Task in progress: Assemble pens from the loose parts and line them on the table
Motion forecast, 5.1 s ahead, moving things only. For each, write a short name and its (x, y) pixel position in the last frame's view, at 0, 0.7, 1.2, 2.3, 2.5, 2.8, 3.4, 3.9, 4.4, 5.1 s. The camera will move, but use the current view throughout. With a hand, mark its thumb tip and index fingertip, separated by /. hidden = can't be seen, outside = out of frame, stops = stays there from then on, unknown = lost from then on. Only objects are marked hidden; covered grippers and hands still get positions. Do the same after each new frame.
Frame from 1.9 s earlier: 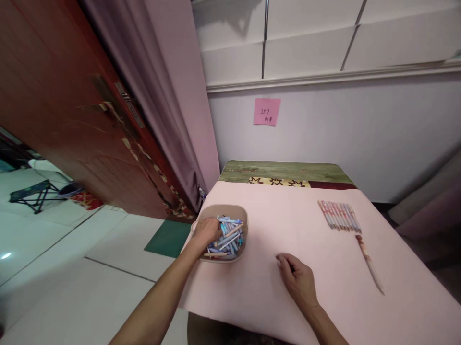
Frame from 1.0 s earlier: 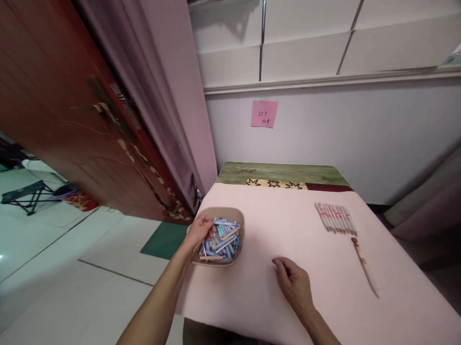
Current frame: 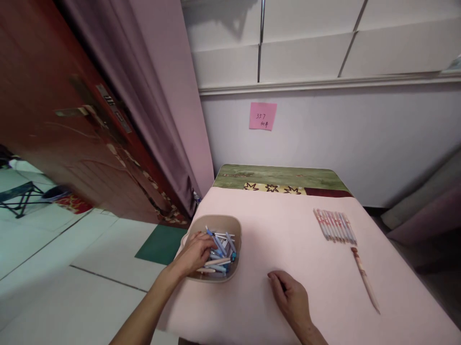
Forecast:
light blue pen barrel: hidden hidden hidden hidden (219, 226) (218, 233) (218, 234) (214, 237) (219, 238) (239, 236)
left hand: (207, 251)/(218, 251) (205, 237)/(211, 235) (215, 243)/(225, 239) unknown
right hand: (274, 277)/(269, 277) (274, 278)/(269, 278) (274, 277)/(270, 278) (275, 277)/(270, 278) (275, 278)/(270, 278) (262, 262)/(257, 262) (227, 242)/(226, 253) (220, 235)/(220, 249) (220, 242)/(221, 242) (239, 237)/(239, 237)

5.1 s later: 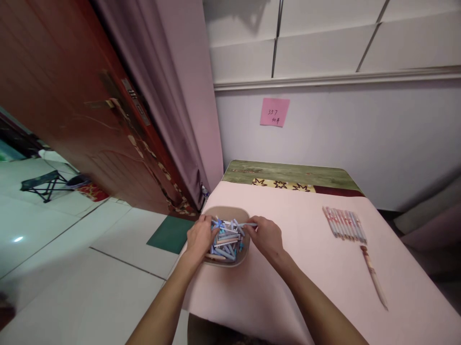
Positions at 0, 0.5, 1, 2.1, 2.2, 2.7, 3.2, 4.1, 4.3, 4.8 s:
light blue pen barrel: (249, 225) (249, 225) (257, 225) (266, 229) (265, 229) (263, 231) (249, 246) (269, 236) (268, 237) (264, 240)
left hand: (218, 229)/(218, 223) (229, 229)/(234, 230) unknown
right hand: (248, 226)/(248, 226) (255, 222)/(252, 232) (257, 226)/(257, 226) (266, 227)/(265, 229) (265, 228)/(265, 229) (262, 230)/(262, 232) (254, 253)/(250, 250) (270, 243)/(269, 241) (268, 243)/(267, 240) (265, 244)/(261, 241)

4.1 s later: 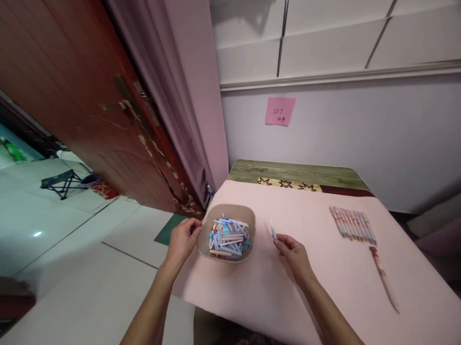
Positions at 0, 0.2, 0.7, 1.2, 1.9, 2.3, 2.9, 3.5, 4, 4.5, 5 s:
light blue pen barrel: (274, 234) (273, 234) (269, 238) (276, 238) (276, 242) (276, 243) stops
peach patterned pen cap: hidden hidden hidden (227, 217) (225, 221) (210, 222) (216, 230) (203, 224) (200, 226) (204, 230) (206, 229)
left hand: (200, 227)/(201, 228) (212, 229)/(214, 231) (222, 225)/(221, 226) (233, 223)/(230, 225) (225, 227)/(223, 223) (205, 221)/(205, 220) (213, 229)/(211, 230) (198, 220)/(199, 222) (196, 222)/(196, 223) (201, 226)/(200, 226) (202, 225)/(201, 225)
right hand: (275, 240)/(273, 239) (273, 240)/(272, 238) (270, 241)/(266, 239) (279, 246)/(276, 245) (280, 248)/(278, 246) (265, 232)/(262, 229) (229, 239)/(224, 233) (233, 217)/(232, 219) (233, 229)/(231, 230) (233, 240)/(224, 233) (222, 245)/(217, 244)

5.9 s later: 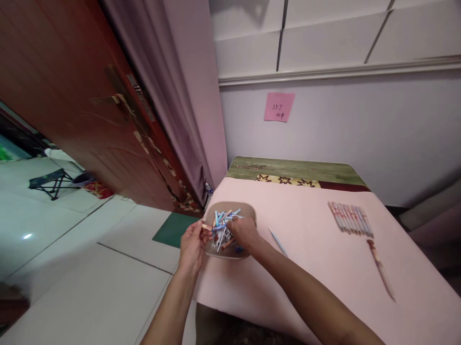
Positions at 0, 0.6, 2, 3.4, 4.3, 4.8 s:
peach patterned pen cap: (207, 227) (208, 229) (210, 228) (242, 235) (197, 223) (197, 223)
left hand: (204, 221)/(203, 224) (206, 222)/(206, 222) (207, 221)/(206, 221) (240, 233)/(239, 231) (193, 223)/(195, 222) (194, 223)/(195, 223)

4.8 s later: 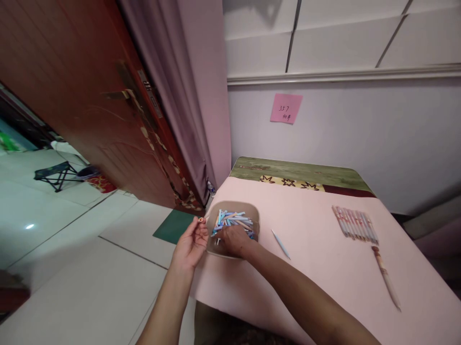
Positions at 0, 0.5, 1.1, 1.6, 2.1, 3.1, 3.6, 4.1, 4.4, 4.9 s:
light blue pen barrel: (282, 244) (282, 244) (282, 244) (282, 244) (282, 244) (282, 244) (282, 244) (282, 244) (282, 244) (286, 231)
peach patterned pen cap: (201, 220) (202, 220) (204, 218) (206, 219) (214, 219) (253, 229) (257, 232) (234, 217) (223, 213) (233, 219)
left hand: (198, 221)/(199, 220) (199, 221)/(200, 220) (202, 220)/(203, 218) (204, 220)/(205, 219) (210, 219)/(211, 219) (251, 225)/(248, 225) (255, 229)/(254, 229) (231, 215)/(233, 214) (221, 214)/(223, 213) (231, 218)/(234, 218)

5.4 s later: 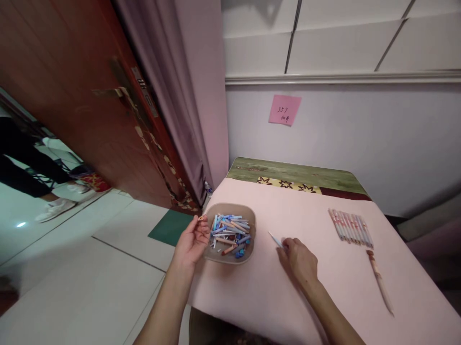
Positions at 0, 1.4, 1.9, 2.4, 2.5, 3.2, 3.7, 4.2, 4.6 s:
light blue pen barrel: (278, 242) (279, 245) hidden hidden hidden (283, 241) (298, 242) (294, 242) (294, 241)
peach patterned pen cap: (202, 218) (212, 221) (258, 222) (275, 223) (276, 224) (261, 221) (261, 220) (261, 222) (264, 224)
left hand: (199, 218)/(201, 216) (210, 219)/(213, 219) (255, 219)/(257, 220) (273, 220)/(274, 222) (274, 221)/(275, 223) (256, 218)/(259, 220) (259, 217)/(260, 219) (261, 219)/(263, 220) (267, 221)/(266, 223)
right hand: (282, 246)/(284, 246) (227, 229)/(224, 225) (271, 226)/(272, 214) (288, 228)/(283, 220) (288, 230)/(283, 220) (285, 245)/(287, 245) (299, 245)/(296, 244) (296, 246)/(293, 245) (296, 244)/(292, 243)

